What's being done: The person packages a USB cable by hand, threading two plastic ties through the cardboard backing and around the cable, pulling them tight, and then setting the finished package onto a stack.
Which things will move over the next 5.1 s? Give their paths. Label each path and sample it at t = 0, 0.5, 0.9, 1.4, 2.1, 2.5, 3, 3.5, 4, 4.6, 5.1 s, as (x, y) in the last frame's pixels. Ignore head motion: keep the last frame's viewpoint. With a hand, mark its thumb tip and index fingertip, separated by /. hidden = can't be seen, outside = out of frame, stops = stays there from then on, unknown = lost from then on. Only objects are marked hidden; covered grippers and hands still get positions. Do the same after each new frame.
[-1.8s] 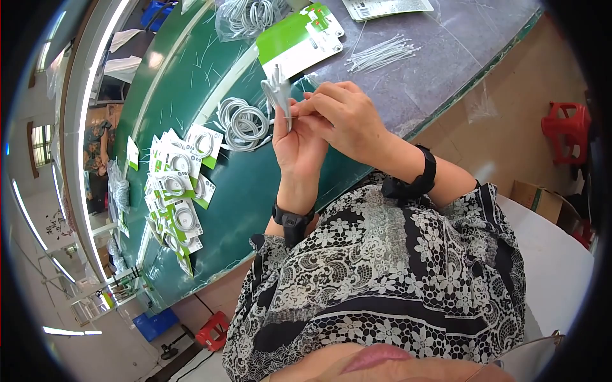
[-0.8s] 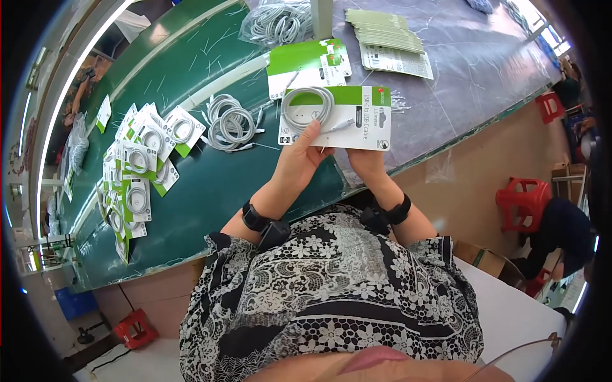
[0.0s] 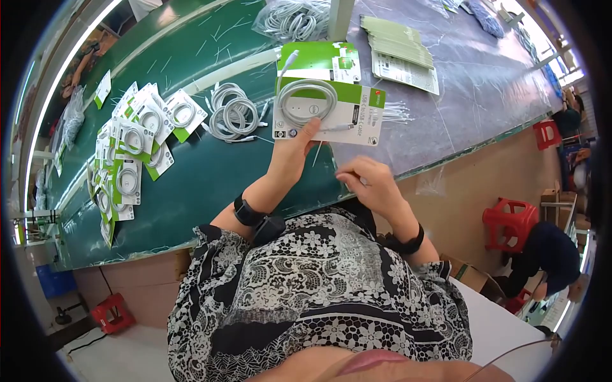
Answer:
green and white cardboard backing card: (329, 112) (334, 117) (330, 115) (369, 154) (376, 158) (381, 165) (341, 105) (330, 89) (325, 89) stops
coiled white USB cable: (308, 103) (327, 115) (334, 115) hidden hidden hidden (346, 108) (330, 91) (329, 91) stops
white plastic tie: (317, 154) (325, 160) hidden hidden hidden hidden (342, 136) (340, 126) (333, 123) stops
left hand: (315, 120)/(313, 107) (320, 129)/(322, 116) (328, 136)/(323, 118) (346, 159)/(349, 146) (343, 156)/(349, 147) (345, 159)/(349, 152) (333, 129)/(327, 111) (320, 111)/(309, 88) (318, 111)/(306, 87) (321, 113)/(310, 94) (320, 114)/(310, 97)
right hand: (346, 164)/(343, 152) (337, 150)/(335, 136) (341, 153)/(342, 147) (341, 162)/(345, 149) (332, 163)/(337, 141) (335, 173)/(334, 143) (354, 141)/(361, 132) (354, 125)/(356, 115) (349, 126)/(348, 116) stops

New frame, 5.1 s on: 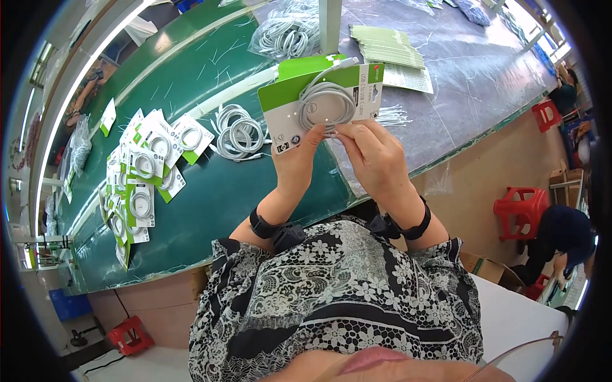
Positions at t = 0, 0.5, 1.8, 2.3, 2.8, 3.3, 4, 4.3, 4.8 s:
green and white cardboard backing card: (321, 106) (321, 107) (331, 110) (324, 105) (318, 109) (316, 108) (319, 110) (324, 114) (328, 118)
coiled white USB cable: (326, 108) (326, 109) (324, 112) (321, 108) (319, 112) (319, 110) (325, 113) (329, 118) (335, 119)
white plastic tie: (331, 135) (330, 135) (332, 172) (333, 165) (331, 138) (325, 133) (327, 133) (330, 138) (327, 143)
left hand: (319, 126)/(309, 111) (319, 126)/(309, 111) (313, 129)/(310, 113) (312, 125)/(308, 110) (316, 130)/(302, 111) (315, 127)/(300, 111) (319, 132)/(303, 113) (322, 134)/(313, 119) (324, 137)/(315, 123)
right hand: (344, 136)/(343, 128) (342, 137)/(341, 130) (364, 116)/(365, 108) (338, 162)/(337, 156) (342, 134)/(344, 122) (335, 143)/(332, 134) (338, 144)/(333, 134) (338, 142)/(335, 133) (342, 135)/(341, 129)

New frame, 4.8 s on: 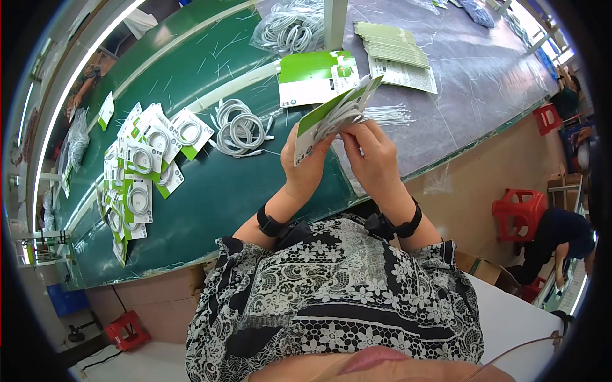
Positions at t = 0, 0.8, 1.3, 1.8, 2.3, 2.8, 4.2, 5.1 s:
green and white cardboard backing card: (333, 117) (333, 121) (333, 115) (326, 117) (338, 125) (324, 119) (333, 152) (342, 150)
coiled white USB cable: (339, 117) (327, 122) (328, 116) (322, 119) (336, 129) (332, 135) (328, 153) (346, 148)
white plastic tie: (331, 142) (326, 148) (324, 139) (322, 140) (355, 141) hidden hidden hidden
left hand: (328, 135)/(320, 121) (318, 137)/(316, 122) (316, 132)/(319, 118) (312, 138)/(314, 125) (301, 136)/(314, 128) (307, 138)/(324, 133) (314, 145)/(305, 150) (325, 149)/(335, 146)
right hand: (347, 134)/(346, 128) (337, 139)/(336, 123) (339, 139)/(339, 122) (337, 141)/(334, 126) (370, 113)/(354, 111) (338, 145)/(349, 110) (323, 158)/(323, 146) (338, 168)/(332, 164)

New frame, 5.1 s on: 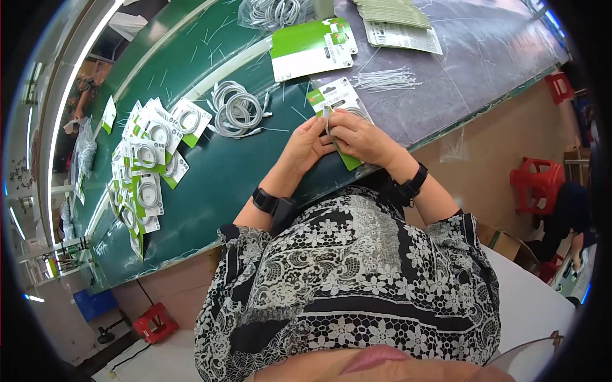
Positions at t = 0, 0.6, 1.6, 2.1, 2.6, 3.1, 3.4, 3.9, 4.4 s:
green and white cardboard backing card: (342, 119) (347, 103) (334, 108) (331, 110) (334, 109) (332, 111) (303, 110) (316, 101) (313, 72)
coiled white USB cable: (346, 117) (355, 108) (345, 111) (343, 108) (343, 107) (341, 109) (308, 108) (315, 96) (307, 73)
left hand: (323, 119)/(335, 115) (332, 115)/(340, 106) (330, 122)/(332, 110) (326, 121)/(327, 109) (327, 122)/(329, 112) (324, 122)/(329, 113) (291, 123)/(290, 113) (297, 115)/(299, 107) (295, 93)/(305, 88)
right hand: (339, 139)/(332, 135) (352, 133)/(348, 116) (349, 130)/(352, 96) (347, 130)/(344, 116) (346, 125)/(343, 117) (345, 131)/(342, 123) (384, 95)/(385, 91) (385, 88)/(386, 87) (364, 87)/(364, 83)

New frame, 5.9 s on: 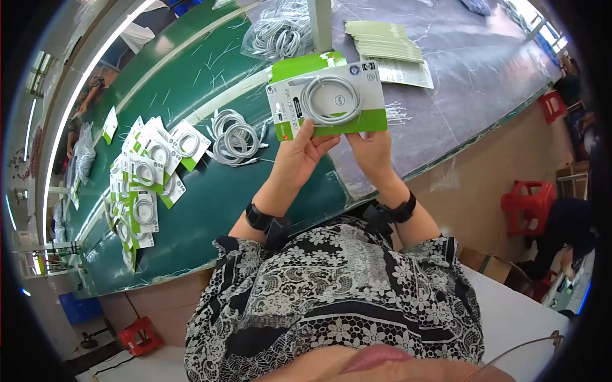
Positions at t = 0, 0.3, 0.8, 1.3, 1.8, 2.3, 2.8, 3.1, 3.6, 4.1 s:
green and white cardboard backing card: (327, 100) (330, 108) (324, 115) (316, 108) (346, 145) (340, 139) (363, 159) (363, 162) (344, 158) (319, 128)
coiled white USB cable: (331, 100) (336, 105) (340, 110) (326, 106) hidden hidden hidden hidden hidden (340, 119)
white plastic tie: hidden (333, 139) (331, 141) (329, 142) (332, 117) (326, 109) (375, 117) (379, 118) (357, 129) (334, 141)
left hand: (304, 120)/(318, 111) (310, 125)/(322, 115) (322, 137)/(320, 124) (305, 129)/(312, 115) (325, 152)/(318, 131) (325, 153)/(317, 132) (324, 159)/(326, 143) (324, 160)/(327, 144) (324, 158)/(320, 140) (310, 147)/(304, 130)
right hand: (345, 126)/(347, 111) (348, 130)/(353, 113) (328, 134)/(334, 119) (353, 147)/(350, 141) (342, 148)/(338, 145) (334, 147)/(332, 143) (335, 160)/(336, 149) (339, 163)/(338, 152) (344, 184)/(345, 181) (348, 143)/(348, 134)

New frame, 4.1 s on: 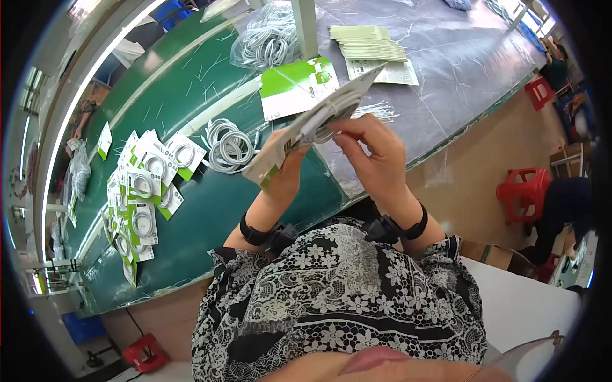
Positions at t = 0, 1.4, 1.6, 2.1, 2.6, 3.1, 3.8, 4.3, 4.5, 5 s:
green and white cardboard backing card: (311, 126) (298, 107) (297, 107) (315, 142) (335, 145) (310, 120) (323, 126) (321, 122) stops
coiled white USB cable: (330, 117) (313, 103) (313, 104) (317, 110) (321, 116) (325, 122) (333, 126) (333, 120) (325, 119) (328, 123)
white plastic tie: hidden hidden hidden hidden hidden (313, 97) (323, 103) (332, 101) (325, 101) (327, 105)
white plastic tie: (325, 137) (315, 123) (314, 123) (313, 102) (321, 107) (323, 150) (333, 151) hidden hidden hidden
left hand: (303, 145)/(296, 129) (294, 129)/(282, 107) (294, 129)/(282, 107) (308, 142)/(298, 125) (317, 156)/(316, 142) (295, 142)/(295, 124) (304, 143)/(311, 127) (319, 141)/(316, 127) (331, 143)/(322, 129) (327, 140)/(323, 130)
right hand: (338, 138)/(338, 129) (329, 129)/(329, 123) (330, 128)/(329, 124) (332, 136)/(333, 126) (328, 146)/(334, 126) (356, 129)/(359, 110) (335, 137)/(335, 114) (341, 121)/(369, 92) (331, 121)/(365, 94) (341, 124)/(371, 99)

